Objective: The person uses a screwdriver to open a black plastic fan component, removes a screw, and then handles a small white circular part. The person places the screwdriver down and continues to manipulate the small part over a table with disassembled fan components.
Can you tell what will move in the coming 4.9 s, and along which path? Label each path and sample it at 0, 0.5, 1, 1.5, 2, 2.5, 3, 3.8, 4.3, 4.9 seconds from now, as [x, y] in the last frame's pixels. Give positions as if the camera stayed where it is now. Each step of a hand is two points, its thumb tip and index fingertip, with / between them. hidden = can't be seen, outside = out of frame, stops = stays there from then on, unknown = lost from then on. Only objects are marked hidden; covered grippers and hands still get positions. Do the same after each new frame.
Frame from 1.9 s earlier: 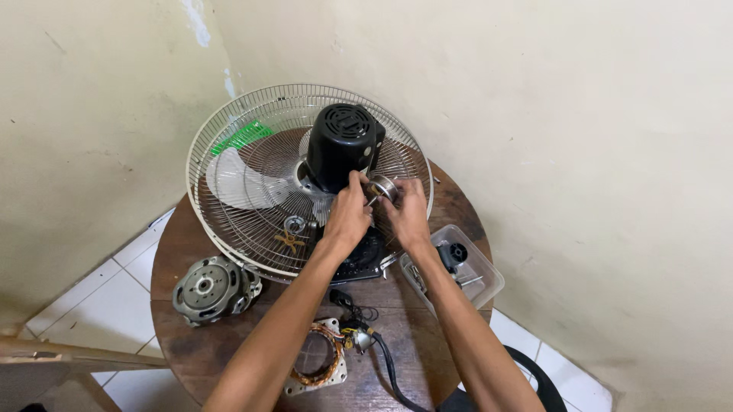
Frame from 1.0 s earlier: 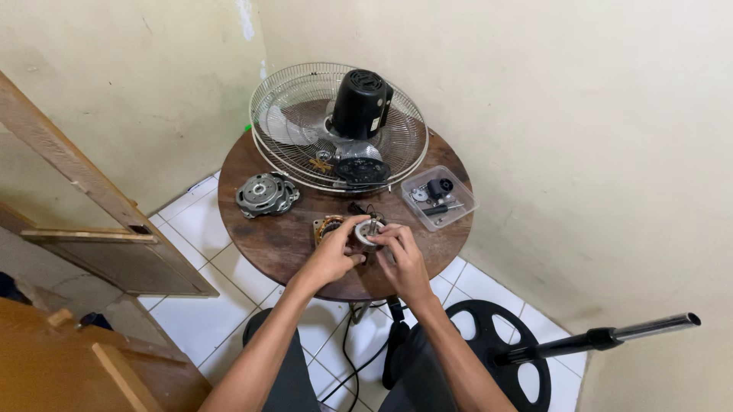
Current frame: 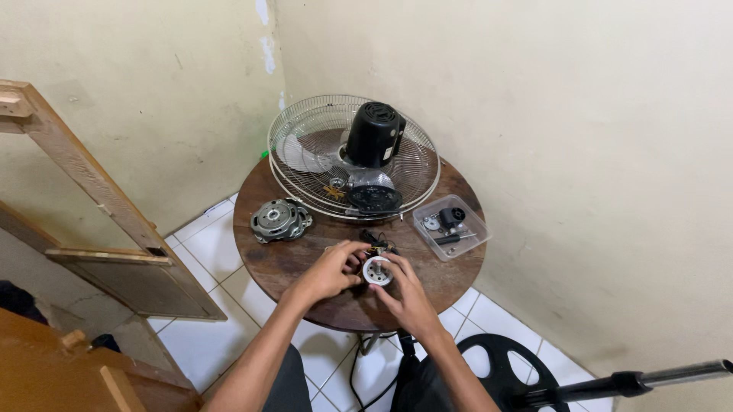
brass star-shaped retainer clip: [334, 193] [348, 212] [364, 232] [381, 255] [384, 265] hidden hidden [385, 266] [380, 264] [376, 264]
left hand: [358, 282]/[368, 248] [341, 195]/[342, 185] [330, 193]/[328, 177] [387, 261]/[389, 243] [391, 277]/[393, 260] [391, 276]/[391, 261] [378, 270]/[392, 263] [392, 277]/[386, 263] [383, 277]/[381, 263] [393, 280]/[383, 248]
right hand: [372, 286]/[378, 261] [379, 274]/[385, 252] [380, 278]/[387, 256] [374, 287]/[384, 262] [378, 294]/[387, 271] [377, 292]/[407, 256] [376, 292]/[405, 258] [377, 292]/[392, 259] [371, 290]/[394, 268] [377, 293]/[398, 264]

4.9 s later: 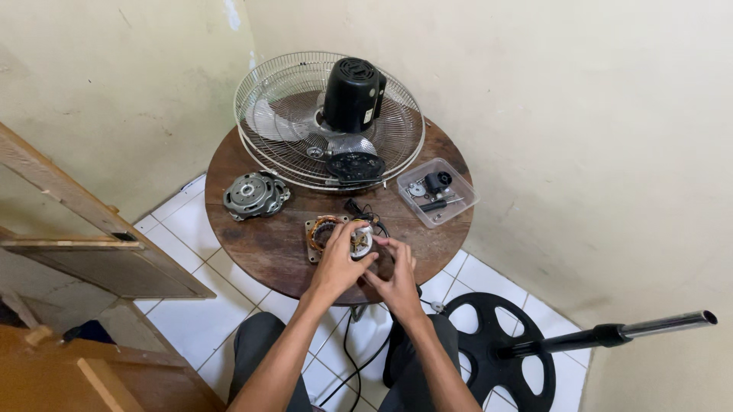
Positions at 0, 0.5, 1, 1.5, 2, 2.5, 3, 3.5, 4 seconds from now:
silver cylindrical motor rotor with shaft: [360, 241] [395, 194] [403, 205] [403, 206] [403, 215] [401, 217] stops
brass star-shaped retainer clip: [359, 240] [394, 194] [402, 204] [403, 205] [404, 214] [400, 215] [398, 214] hidden hidden
left hand: [376, 256]/[365, 223] [413, 208]/[400, 176] [415, 219]/[406, 190] [415, 221]/[403, 188] [418, 234]/[400, 192] [415, 236]/[398, 199] [411, 236]/[397, 202] stops
right hand: [361, 270]/[381, 239] [421, 224]/[424, 217] [425, 208]/[427, 207] [425, 202]/[431, 200] [419, 212]/[418, 198] [406, 213]/[408, 204] [406, 214]/[405, 207] [400, 215]/[406, 211] [399, 219]/[410, 216]

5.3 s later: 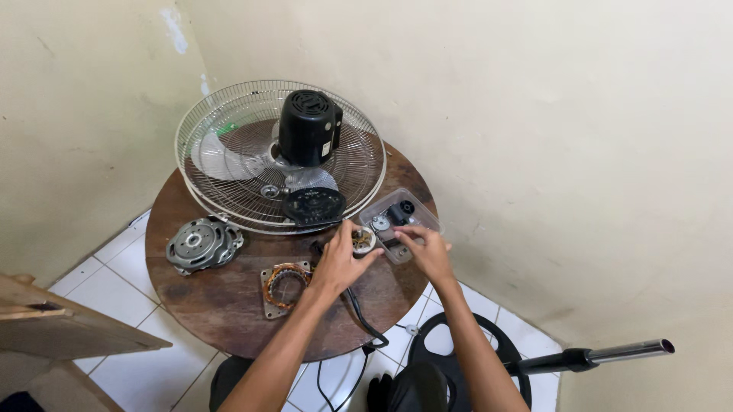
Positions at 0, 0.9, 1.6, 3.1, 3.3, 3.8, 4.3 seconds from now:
right hand: [398, 234]/[396, 228] [380, 239]/[383, 237] [380, 244]/[380, 239] [383, 252]/[383, 246] [385, 248]/[383, 245] [387, 245]/[383, 243] [380, 244]/[377, 235]

